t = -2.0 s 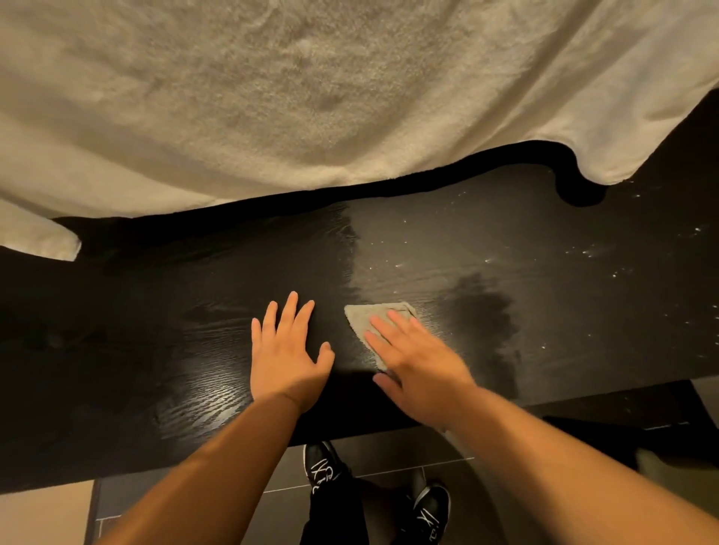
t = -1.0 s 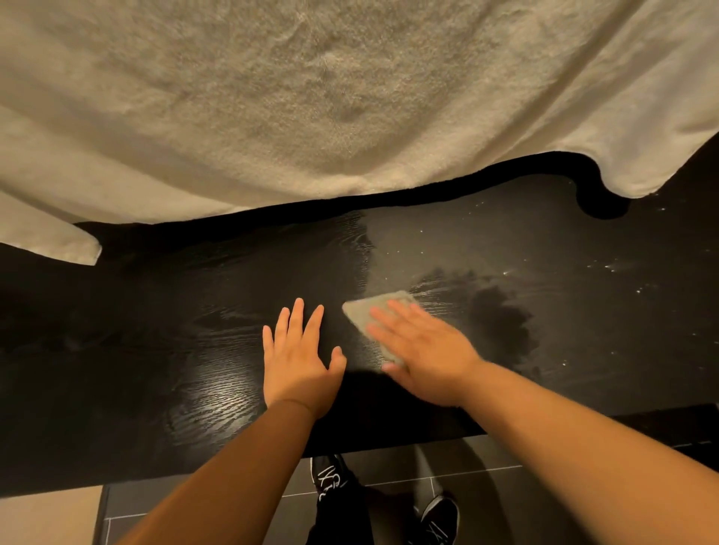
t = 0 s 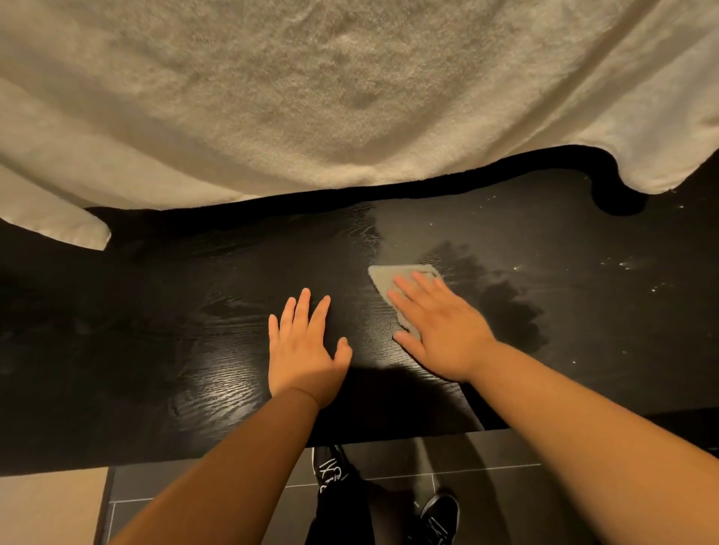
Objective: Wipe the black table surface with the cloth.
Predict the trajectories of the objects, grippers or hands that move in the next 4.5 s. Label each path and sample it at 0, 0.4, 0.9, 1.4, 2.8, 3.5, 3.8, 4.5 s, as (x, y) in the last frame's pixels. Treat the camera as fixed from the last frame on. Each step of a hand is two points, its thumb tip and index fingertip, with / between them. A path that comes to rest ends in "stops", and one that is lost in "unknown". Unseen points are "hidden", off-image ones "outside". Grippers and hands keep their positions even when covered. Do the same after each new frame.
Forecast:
small grey cleaning cloth: (404, 290) (401, 309) (374, 312) (384, 310) (370, 264) (422, 222) (391, 240) (457, 209)
left hand: (343, 335)/(325, 295) (343, 335)/(324, 295) (342, 335)/(323, 295) (342, 334)/(323, 294) (335, 275)/(323, 241) (336, 273)/(324, 239) (337, 273)/(324, 239) (336, 276)/(323, 246)
right hand: (398, 332)/(396, 291) (393, 356)/(387, 312) (374, 358)/(367, 317) (388, 353)/(378, 312) (360, 307)/(361, 270) (409, 252)/(412, 226) (384, 276)/(380, 245) (432, 231)/(445, 208)

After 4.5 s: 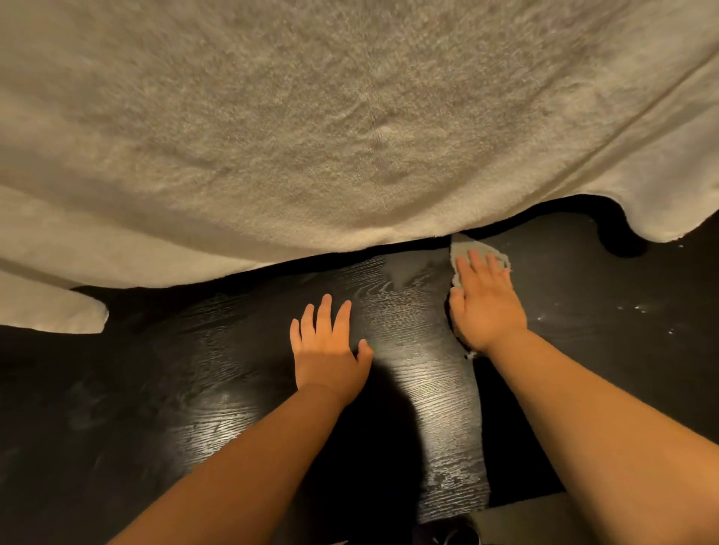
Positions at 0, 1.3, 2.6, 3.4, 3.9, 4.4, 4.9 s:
small grey cleaning cloth: (477, 263) (387, 266) (450, 263) (517, 278) (513, 284) (519, 258) (522, 241)
left hand: (361, 339)/(342, 306) (356, 303)/(344, 267) (356, 304)/(345, 267) (355, 302)/(345, 268) (388, 306)/(377, 273) (439, 300)/(417, 263) (437, 301)/(418, 261)
right hand: (456, 288)/(462, 259) (381, 287)/(376, 265) (424, 284)/(436, 256) (495, 305)/(501, 279) (501, 315)/(500, 286) (512, 289)/(504, 257) (516, 273)/(505, 240)

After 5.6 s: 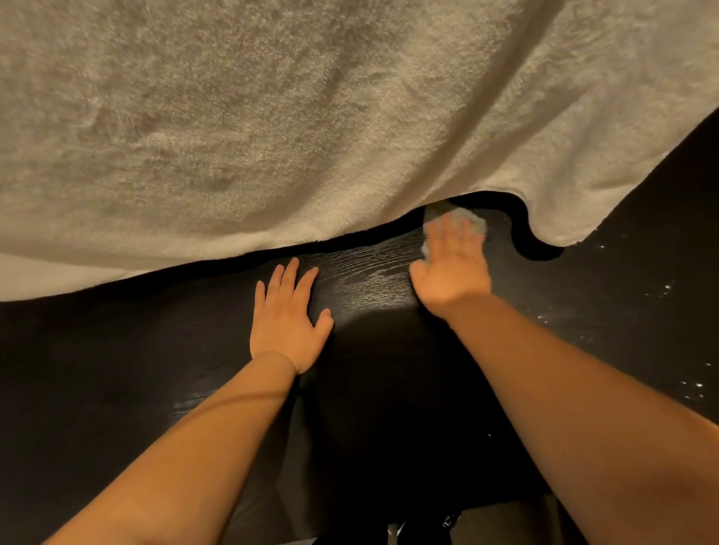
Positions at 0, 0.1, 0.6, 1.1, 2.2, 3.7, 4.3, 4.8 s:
small grey cleaning cloth: (454, 231) (396, 255) (391, 257) (446, 245) (457, 266) (474, 361) (549, 338) (548, 385)
left hand: (326, 309)/(312, 268) (326, 309)/(312, 268) (327, 309)/(312, 267) (326, 308)/(311, 269) (325, 307)/(311, 269) (383, 355)/(380, 306) stops
right hand: (421, 265)/(432, 228) (386, 304)/(382, 258) (380, 304)/(376, 259) (430, 288)/(428, 240) (448, 306)/(447, 269) (447, 405)/(462, 357) (496, 354)/(533, 320) (505, 407)/(534, 369)

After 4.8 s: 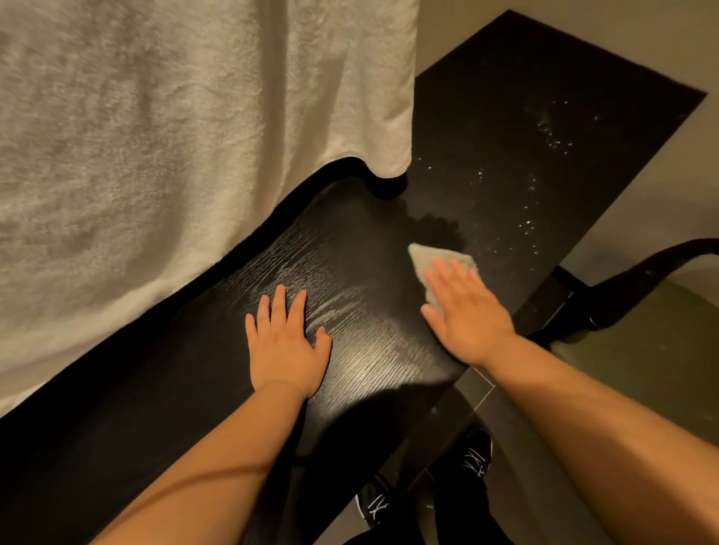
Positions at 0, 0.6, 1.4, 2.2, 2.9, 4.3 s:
small grey cleaning cloth: (444, 273) (471, 281) (441, 308) (520, 243) (507, 248) (501, 251)
left hand: (321, 325)/(299, 289) (319, 326)/(297, 291) (400, 318)/(383, 285) (429, 292)/(398, 264) stops
right hand: (426, 306)/(432, 270) (453, 308)/(459, 274) (442, 344)/(431, 304) (502, 270)/(499, 231) (509, 273)/(490, 239) (500, 280)/(484, 244)

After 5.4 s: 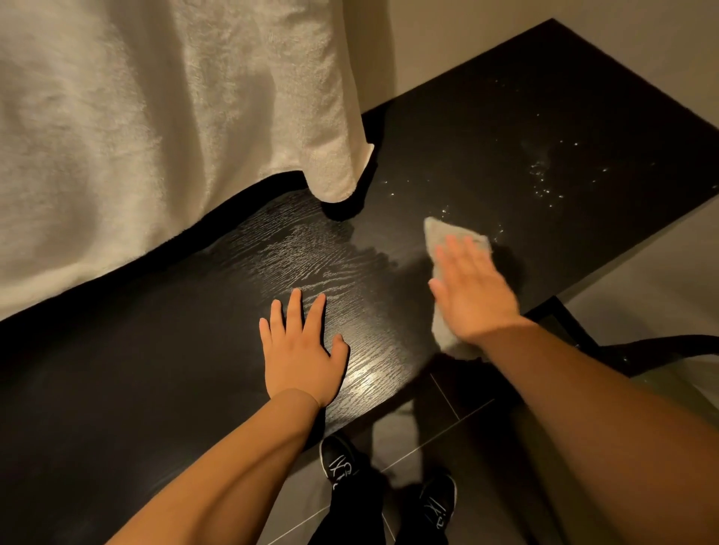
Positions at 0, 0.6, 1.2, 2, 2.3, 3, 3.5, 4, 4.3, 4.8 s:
small grey cleaning cloth: (457, 267) (471, 256) (407, 278) (454, 240) (385, 283) (443, 214) (425, 210) (439, 203) (366, 246) (356, 240)
left hand: (337, 332)/(319, 295) (337, 332)/(319, 296) (338, 332)/(319, 295) (338, 330)/(314, 293) (337, 330)/(313, 292) (330, 282)/(309, 251) (330, 282)/(309, 247) (336, 275)/(310, 247) stops
right hand: (436, 281)/(439, 246) (443, 263)/(454, 227) (387, 297)/(391, 258) (433, 251)/(435, 215) (370, 309)/(364, 270) (421, 235)/(426, 204) (409, 239)/(408, 206) (423, 231)/(424, 204) (362, 283)/(350, 250) (355, 272)/(340, 243)

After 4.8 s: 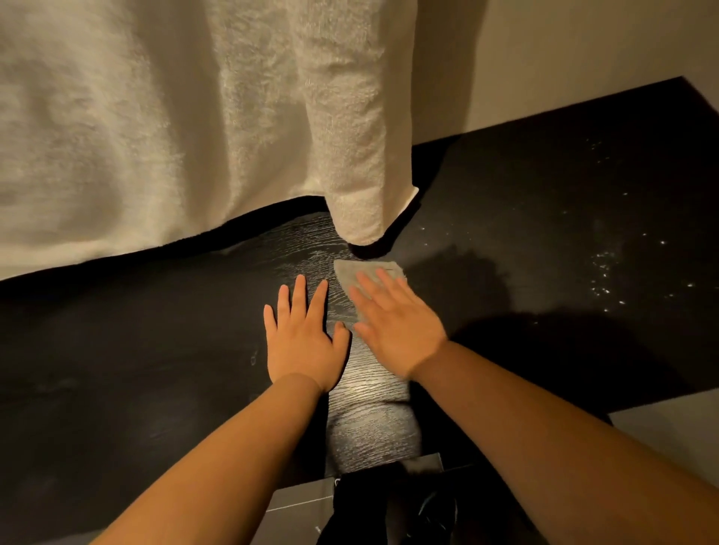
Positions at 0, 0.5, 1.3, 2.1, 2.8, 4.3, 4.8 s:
small grey cleaning cloth: (370, 287) (374, 275) (448, 238) (417, 237) (430, 230) (457, 204) (440, 194)
left hand: (339, 319)/(321, 280) (338, 319)/(320, 280) (339, 319)/(320, 280) (338, 319)/(321, 280) (338, 321)/(321, 281) (419, 253)/(401, 217) (420, 251)/(403, 214)
right hand: (358, 322)/(353, 284) (365, 308)/(358, 271) (419, 265)/(434, 228) (394, 267)/(400, 234) (396, 256)/(410, 224) (442, 230)/(439, 205) (432, 224)/(427, 202)

